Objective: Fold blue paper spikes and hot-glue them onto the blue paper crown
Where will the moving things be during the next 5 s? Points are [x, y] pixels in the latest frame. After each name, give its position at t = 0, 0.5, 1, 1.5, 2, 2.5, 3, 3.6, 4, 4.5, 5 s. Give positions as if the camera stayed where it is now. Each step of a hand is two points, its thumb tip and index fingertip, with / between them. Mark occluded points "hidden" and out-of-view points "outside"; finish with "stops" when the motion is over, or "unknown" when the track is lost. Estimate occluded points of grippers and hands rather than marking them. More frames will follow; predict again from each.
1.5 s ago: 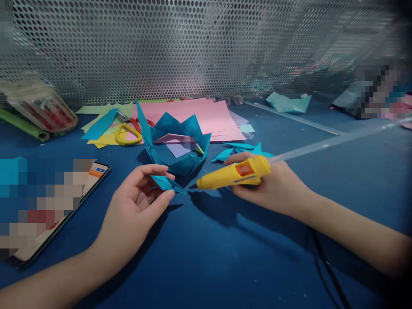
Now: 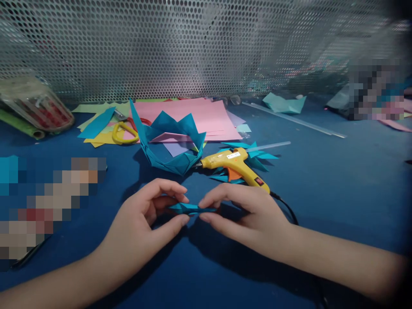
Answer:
folded blue paper spike: [189, 209] [188, 208] [190, 208] [191, 211] [189, 204] [193, 206] [192, 205] [193, 207] [189, 210] [183, 211] [181, 218]
left hand: [186, 215]/[184, 196] [191, 217]/[193, 199] [189, 214]/[194, 203] [190, 218]/[194, 202] [190, 211]/[188, 197] [192, 215]/[192, 200] [187, 207]/[188, 190] [188, 208]/[189, 194] [192, 214]/[189, 191] [185, 212]/[183, 181] [186, 222]/[188, 190]
right hand: [201, 215]/[199, 211] [200, 216]/[203, 206] [201, 215]/[200, 209] [203, 213]/[197, 205] [202, 213]/[199, 205] [201, 207]/[202, 199] [202, 204]/[202, 195] [204, 201]/[204, 195] [203, 204]/[203, 199] [209, 207]/[192, 215] [206, 215]/[191, 221]

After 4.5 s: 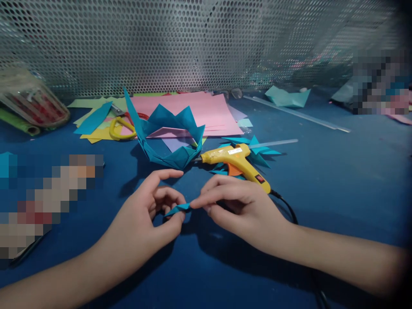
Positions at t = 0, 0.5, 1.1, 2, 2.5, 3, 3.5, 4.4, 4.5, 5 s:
folded blue paper spike: [181, 209] [179, 215] [183, 222] [185, 223] [187, 216] [187, 216] [192, 212] [192, 225] [191, 227] [187, 227]
left hand: [184, 209]/[181, 177] [185, 219]/[187, 187] [189, 224]/[193, 194] [187, 232]/[197, 196] [186, 218]/[192, 197] [186, 217]/[186, 198] [186, 205]/[183, 193] [185, 216]/[191, 235] [182, 221]/[191, 236] [176, 196]/[172, 221]
right hand: [209, 204]/[190, 212] [205, 212]/[189, 219] [191, 222]/[194, 224] [187, 234]/[201, 230] [188, 229]/[202, 226] [186, 231]/[204, 231] [190, 227]/[207, 223] [192, 233]/[203, 236] [194, 233]/[204, 240] [195, 232]/[204, 239]

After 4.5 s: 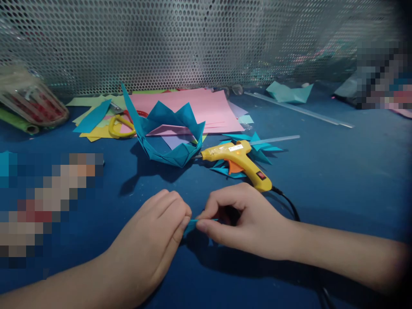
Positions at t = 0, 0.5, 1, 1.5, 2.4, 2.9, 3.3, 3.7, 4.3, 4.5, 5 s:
yellow hot glue gun: [236, 156] [236, 156] [236, 156] [236, 156] [239, 155] [252, 135] [246, 161] [240, 171] [238, 173] stops
folded blue paper spike: [192, 224] [188, 224] [196, 198] [200, 185] [177, 189] [156, 184] [154, 179] [156, 184] stops
left hand: [182, 218]/[192, 233] [176, 193]/[172, 218] [178, 185]/[175, 202] [189, 199]/[194, 200] [184, 191]/[173, 182] [169, 178]/[154, 175] [165, 171]/[156, 169] [164, 179]/[157, 174] stops
right hand: [194, 230]/[205, 237] [196, 229]/[205, 236] [213, 205]/[216, 206] [217, 198]/[218, 206] [235, 174]/[245, 174] [250, 161]/[247, 162] [243, 181]/[229, 180] [234, 189]/[226, 190] [224, 184]/[228, 189] [226, 188]/[232, 191] [227, 187]/[233, 190]

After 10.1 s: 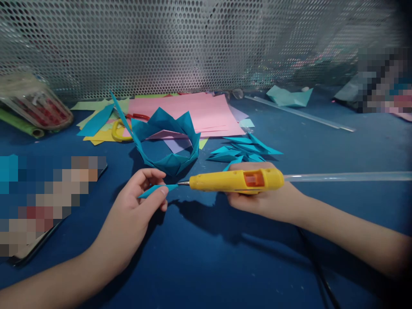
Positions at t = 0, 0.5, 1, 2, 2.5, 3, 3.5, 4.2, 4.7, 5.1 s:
yellow hot glue gun: [238, 180] [238, 178] [232, 181] [280, 149] [304, 134] stops
folded blue paper spike: [160, 189] [158, 188] [155, 181] [161, 181] [165, 204] [171, 160] [151, 130] [177, 159] [180, 162] [181, 164]
blue paper crown: [165, 142] [165, 142] [165, 142] [165, 142] [165, 142] [165, 142] [166, 145] [173, 149] stops
left hand: [170, 182]/[163, 178] [170, 181]/[159, 177] [168, 177]/[151, 173] [164, 175]/[162, 182] [158, 203]/[158, 201] [141, 192]/[142, 194] [177, 240]/[200, 208] [185, 249]/[201, 218] [185, 246]/[199, 210] [193, 255]/[199, 204]

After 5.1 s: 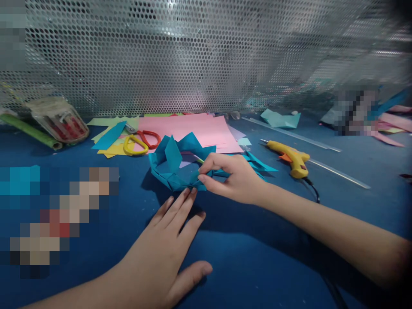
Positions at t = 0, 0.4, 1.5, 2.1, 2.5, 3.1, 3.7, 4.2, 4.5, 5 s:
left hand: [204, 260]/[208, 214] [207, 264]/[207, 214] [207, 266]/[206, 213] [206, 263]/[206, 212] [206, 265]/[206, 212] [206, 263]/[208, 208] [207, 258]/[210, 203] [207, 259]/[209, 205] [205, 258]/[207, 210] [205, 257]/[207, 210]
right hand: [200, 177]/[203, 181] [197, 178]/[202, 181] [199, 179]/[203, 181] [197, 184]/[195, 182] [198, 184]/[193, 185] [202, 185]/[199, 186] [201, 189]/[197, 190] [199, 191]/[200, 189] [197, 193]/[200, 188] [198, 193]/[195, 187]

